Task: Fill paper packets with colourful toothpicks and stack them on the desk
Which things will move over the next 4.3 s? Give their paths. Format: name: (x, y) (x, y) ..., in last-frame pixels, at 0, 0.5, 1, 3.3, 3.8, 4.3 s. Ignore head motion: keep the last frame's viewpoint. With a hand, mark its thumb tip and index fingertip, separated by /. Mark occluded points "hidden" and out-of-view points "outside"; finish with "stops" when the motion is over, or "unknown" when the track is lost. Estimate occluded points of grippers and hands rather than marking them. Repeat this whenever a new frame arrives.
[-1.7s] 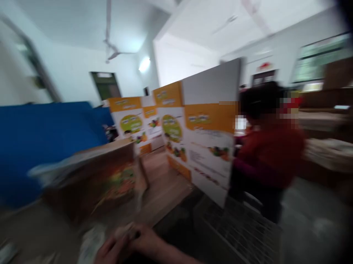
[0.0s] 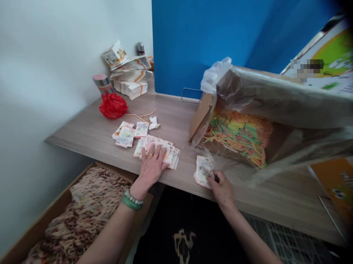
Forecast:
printed paper packet: (204, 172) (211, 180) hidden (203, 158) stops
left hand: (168, 162)/(165, 149) (212, 182)/(206, 172) (223, 164)/(222, 168) (206, 155)/(208, 157) (205, 156)/(207, 158) (204, 156)/(204, 158)
right hand: (208, 176)/(209, 176) (212, 186)/(211, 187) (222, 140)/(216, 131) (224, 141)/(221, 138) (218, 135)/(212, 133) (206, 142)/(203, 139)

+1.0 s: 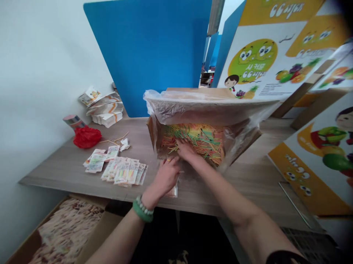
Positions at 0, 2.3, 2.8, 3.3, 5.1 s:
left hand: (179, 171)/(179, 174) (172, 166)/(174, 167) stops
right hand: (181, 148)/(177, 142) (188, 149)/(187, 147) (179, 145)/(176, 144) (172, 154)/(171, 151) unknown

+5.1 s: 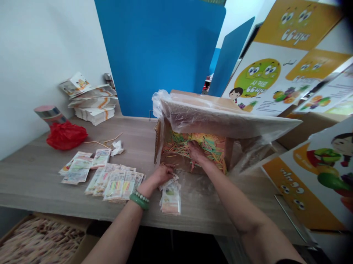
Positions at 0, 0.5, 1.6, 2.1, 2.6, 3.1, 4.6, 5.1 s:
printed paper packet: (169, 181) (170, 181) (184, 176) (192, 176) (192, 168) (177, 172) (185, 167) (184, 167)
bunch of colourful toothpicks: hidden (182, 152) hidden hidden hidden (194, 158) hidden (196, 150)
left hand: (171, 176)/(173, 179) (173, 176)/(172, 179) (181, 171)/(179, 166) (190, 172)/(184, 168) (191, 165)/(184, 165) (181, 172)/(176, 174) (185, 165)/(177, 168) (183, 166)/(179, 169)

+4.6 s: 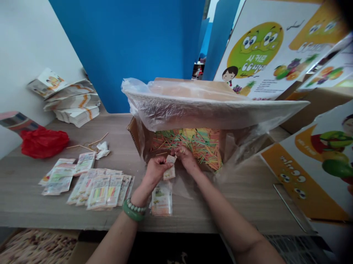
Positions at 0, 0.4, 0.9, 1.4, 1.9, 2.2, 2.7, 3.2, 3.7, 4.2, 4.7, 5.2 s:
printed paper packet: (170, 168) (170, 168) (170, 170) (175, 157) (176, 150) (163, 177) (98, 185) (95, 192) stops
printed paper packet: (161, 200) (161, 200) (161, 200) (161, 200) (161, 200) (161, 200) (161, 200) (161, 200) (160, 196) (168, 192) (152, 176) (184, 185)
bunch of colourful toothpicks: hidden (182, 147) (175, 154) (177, 147) hidden hidden hidden hidden hidden hidden hidden hidden
left hand: (173, 164)/(165, 168) (172, 165)/(168, 168) (174, 165)/(169, 168) (180, 152)/(178, 156) (177, 143)/(179, 142) (166, 168)/(170, 168) (124, 178)/(120, 165) (135, 196)/(137, 186) (132, 196)/(136, 187) (174, 187)/(171, 185) (161, 170)/(163, 169) (186, 186)/(187, 185)
right hand: (177, 150)/(177, 150) (182, 138)/(183, 140) (173, 145)/(175, 147) (174, 142)/(172, 145) (182, 147)/(181, 148) (167, 173)/(170, 175) (165, 196)/(171, 188) (169, 192)/(168, 188) (174, 191)/(171, 190) (175, 183)/(177, 188) (186, 164)/(183, 161) (196, 150)/(191, 147)

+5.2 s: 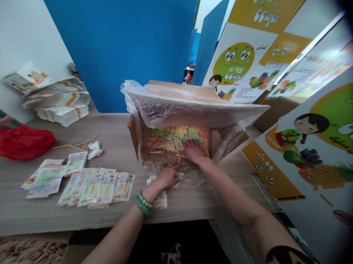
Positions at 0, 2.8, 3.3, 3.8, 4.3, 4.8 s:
printed paper packet: (178, 179) hidden (163, 165) (164, 166) stops

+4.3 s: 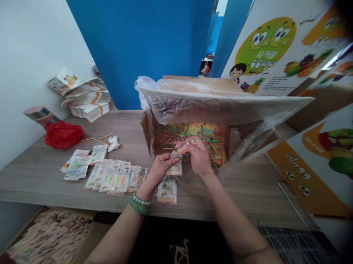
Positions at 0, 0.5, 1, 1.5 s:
printed paper packet: (175, 164) (174, 165) (177, 157) (177, 155)
bunch of colourful toothpicks: (184, 148) (182, 148) (177, 147) hidden
left hand: (181, 160)/(179, 159) (179, 160)/(177, 160) (180, 149)/(179, 155) (178, 150)/(180, 148)
right hand: (187, 143)/(186, 143) (184, 141)/(183, 141) (175, 144)/(174, 144) (181, 152)/(184, 155)

